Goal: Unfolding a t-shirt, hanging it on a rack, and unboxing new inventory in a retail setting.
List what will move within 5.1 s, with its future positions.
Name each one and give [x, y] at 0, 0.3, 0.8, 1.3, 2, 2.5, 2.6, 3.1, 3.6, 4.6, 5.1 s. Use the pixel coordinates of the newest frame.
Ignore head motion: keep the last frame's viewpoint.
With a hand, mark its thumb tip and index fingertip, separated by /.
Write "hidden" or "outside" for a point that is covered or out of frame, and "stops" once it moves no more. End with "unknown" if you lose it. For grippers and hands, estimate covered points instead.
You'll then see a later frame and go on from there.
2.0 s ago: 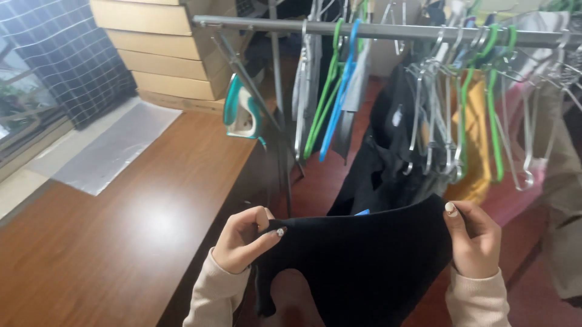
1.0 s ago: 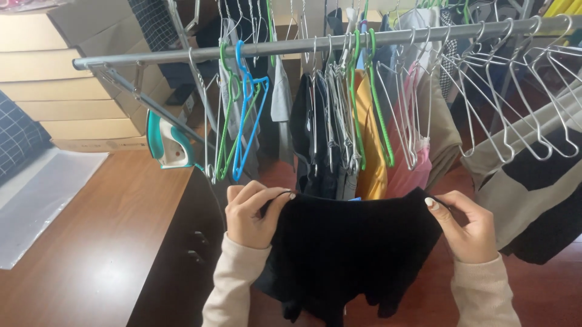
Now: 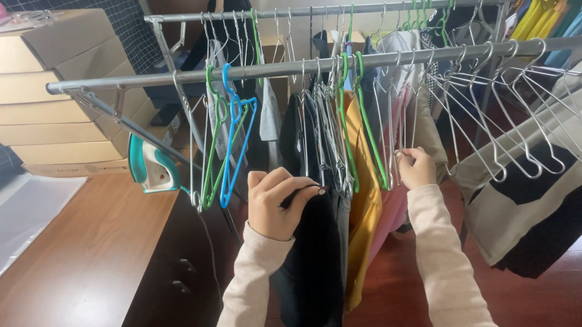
black t-shirt: [309, 268] [321, 268] [310, 268] [297, 271] [262, 284] [279, 298] [278, 297] [277, 287] [283, 267] [265, 264] [284, 267]
white wire hanger: [407, 114] [423, 101] [473, 124] [445, 164] [382, 227] [331, 237] [322, 235] [338, 225] [322, 216] [281, 194] [257, 212]
left hand: [320, 186]/[314, 188] [332, 189]/[322, 191] [321, 193]/[317, 192] [294, 192]/[290, 190] [266, 227]/[266, 229] [303, 237]/[304, 237] [308, 232]/[309, 231] [284, 231]/[281, 229] [313, 215]/[306, 201] [230, 205]/[220, 208] [203, 230]/[208, 224]
right hand: [399, 158]/[400, 153] [424, 140]/[428, 134] [499, 183]/[487, 190] [509, 236]/[489, 232] [475, 249]/[458, 253] [422, 241]/[416, 249] [412, 244]/[408, 247] [425, 233]/[422, 242] [404, 234]/[399, 246] [320, 261]/[328, 259] [403, 219]/[395, 221]

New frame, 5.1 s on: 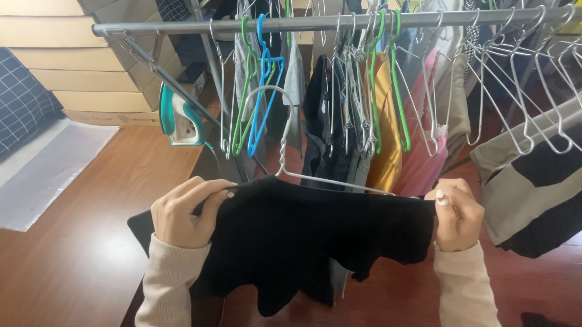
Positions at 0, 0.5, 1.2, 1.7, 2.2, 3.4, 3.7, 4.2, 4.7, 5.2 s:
black t-shirt: [305, 236] [324, 248] [329, 252] [328, 245] [343, 255] [348, 277] [326, 253] [292, 211] [292, 169] [295, 174]
white wire hanger: [282, 180] [291, 180] [332, 186] [363, 178] [347, 193] [346, 188] [318, 162] [312, 124] [316, 71] [310, 70]
left hand: [227, 193]/[232, 187] [240, 196]/[242, 191] [275, 194]/[276, 193] [215, 205]/[214, 199] [266, 202]/[262, 199] [299, 194]/[302, 177] [295, 192]/[299, 177] [278, 178]/[283, 164] [285, 161]/[289, 141] [295, 157]/[295, 134]
right hand: [438, 202]/[427, 203] [423, 204]/[414, 187] [404, 200]/[401, 202] [435, 197]/[436, 193] [419, 219]/[421, 209] [417, 293]/[397, 261] [363, 250]/[348, 221] [316, 194]/[316, 171] [304, 135]/[312, 112] [299, 123]/[307, 102]

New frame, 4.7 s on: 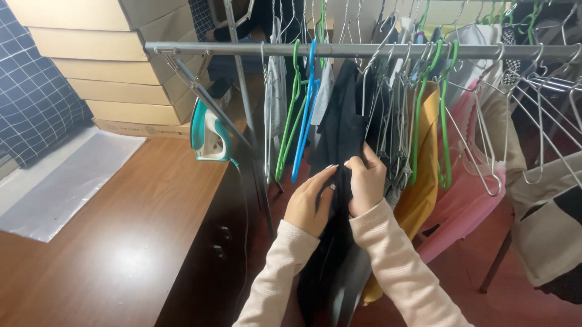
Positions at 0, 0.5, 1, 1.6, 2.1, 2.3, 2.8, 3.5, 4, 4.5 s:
black t-shirt: [336, 200] [337, 204] [339, 205] [340, 197] [343, 196] [347, 192] [338, 213] [338, 213] [338, 213] hidden
left hand: [330, 191]/[335, 170] [338, 186]/[340, 161] [337, 188]/[340, 165] [334, 201]/[338, 182] [339, 212]/[330, 182] [331, 223]/[330, 191] [324, 225]/[319, 208] [227, 287]/[226, 283] outside outside
right hand: [348, 162]/[356, 137] [342, 149]/[350, 126] [348, 152]/[355, 130] [354, 188]/[364, 153] [329, 247]/[331, 252] [339, 252]/[337, 247] [413, 245]/[402, 237] [389, 246]/[374, 239] [269, 249]/[261, 255] [147, 276]/[148, 285]

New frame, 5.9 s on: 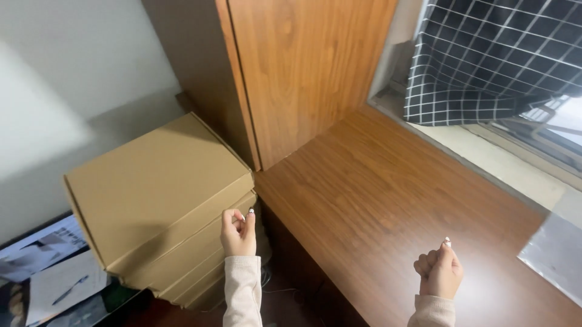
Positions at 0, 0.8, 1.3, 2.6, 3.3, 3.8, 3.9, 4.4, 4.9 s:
flat brown cardboard box: [156, 189] [156, 189] [154, 183] [157, 183] [149, 171] [182, 181] [192, 186] [273, 205] [365, 218]
left hand: [250, 215]/[243, 220] [89, 265]/[81, 279] [84, 266]/[63, 262] [75, 256]/[73, 265] [56, 260]/[48, 265] [70, 262]/[64, 257] [80, 262]/[77, 258] [172, 247]/[169, 240] [270, 228]/[266, 222]
right hand: [448, 243]/[446, 263] [287, 180]/[284, 192] [249, 178]/[247, 175] [234, 167]/[239, 170] [233, 163]/[237, 168] [261, 203]/[266, 205] [273, 213]/[276, 216] [359, 267]/[362, 268] [460, 309]/[460, 311]

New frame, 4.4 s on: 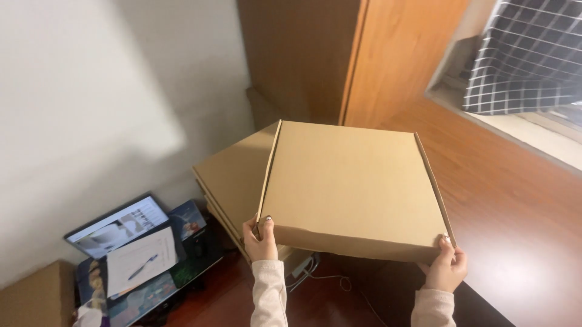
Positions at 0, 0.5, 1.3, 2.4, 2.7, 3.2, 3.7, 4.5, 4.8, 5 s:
flat brown cardboard box: [350, 189] [449, 199] [490, 168] [497, 156] [518, 144] [529, 140] [523, 141] [490, 158] [480, 169] [474, 174]
left hand: [268, 222]/[261, 217] [355, 208]/[346, 204] [403, 154]/[396, 152] [415, 136]/[412, 131] [426, 119]/[425, 110] [438, 116]/[434, 103] [433, 110]/[426, 95] [407, 132]/[405, 138] [398, 146]/[395, 154] [394, 150]/[388, 161]
right hand: [447, 241]/[446, 243] [547, 279]/[543, 284] [556, 263]/[559, 273] outside outside outside outside outside/[580, 247] [573, 255]/[541, 245] [558, 250]/[542, 257]

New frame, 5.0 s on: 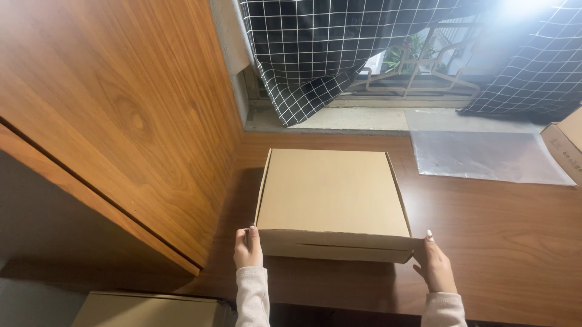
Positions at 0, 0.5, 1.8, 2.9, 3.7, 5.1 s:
flat brown cardboard box: [333, 204] [336, 218] [338, 172] [319, 189] [314, 208] [314, 208]
grey garment in clear plastic bag: hidden hidden [325, 205] [325, 205] [316, 222] [381, 196]
left hand: [252, 229]/[255, 237] [236, 231]/[242, 212] [277, 177]/[262, 168] [264, 188]/[254, 181] [270, 229]/[261, 227] [326, 196]/[320, 184]
right hand: [430, 236]/[421, 237] [488, 241]/[452, 219] [434, 153]/[434, 156] [379, 183]/[386, 173] [370, 227]/[379, 223] [442, 216]/[453, 208]

